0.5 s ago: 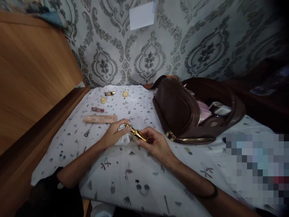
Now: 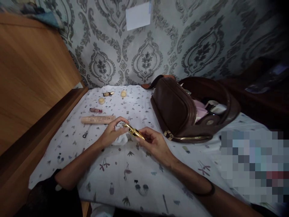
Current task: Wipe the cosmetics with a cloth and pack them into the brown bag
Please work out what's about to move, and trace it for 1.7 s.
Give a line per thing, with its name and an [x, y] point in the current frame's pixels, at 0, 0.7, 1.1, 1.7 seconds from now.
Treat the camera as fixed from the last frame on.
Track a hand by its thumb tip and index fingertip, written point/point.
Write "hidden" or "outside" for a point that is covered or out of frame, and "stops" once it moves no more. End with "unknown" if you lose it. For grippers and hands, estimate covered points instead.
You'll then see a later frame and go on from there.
gold cosmetic tube: [135, 132] [134, 130] [142, 128] outside
white cloth: [121, 139] [135, 147] [131, 130] [195, 91]
left hand: [129, 127]/[128, 125] [140, 136]/[136, 135] [147, 132]/[145, 129] [193, 89]/[204, 81]
right hand: [135, 137]/[136, 136] [135, 139]/[136, 130] [149, 135]/[148, 123] outside

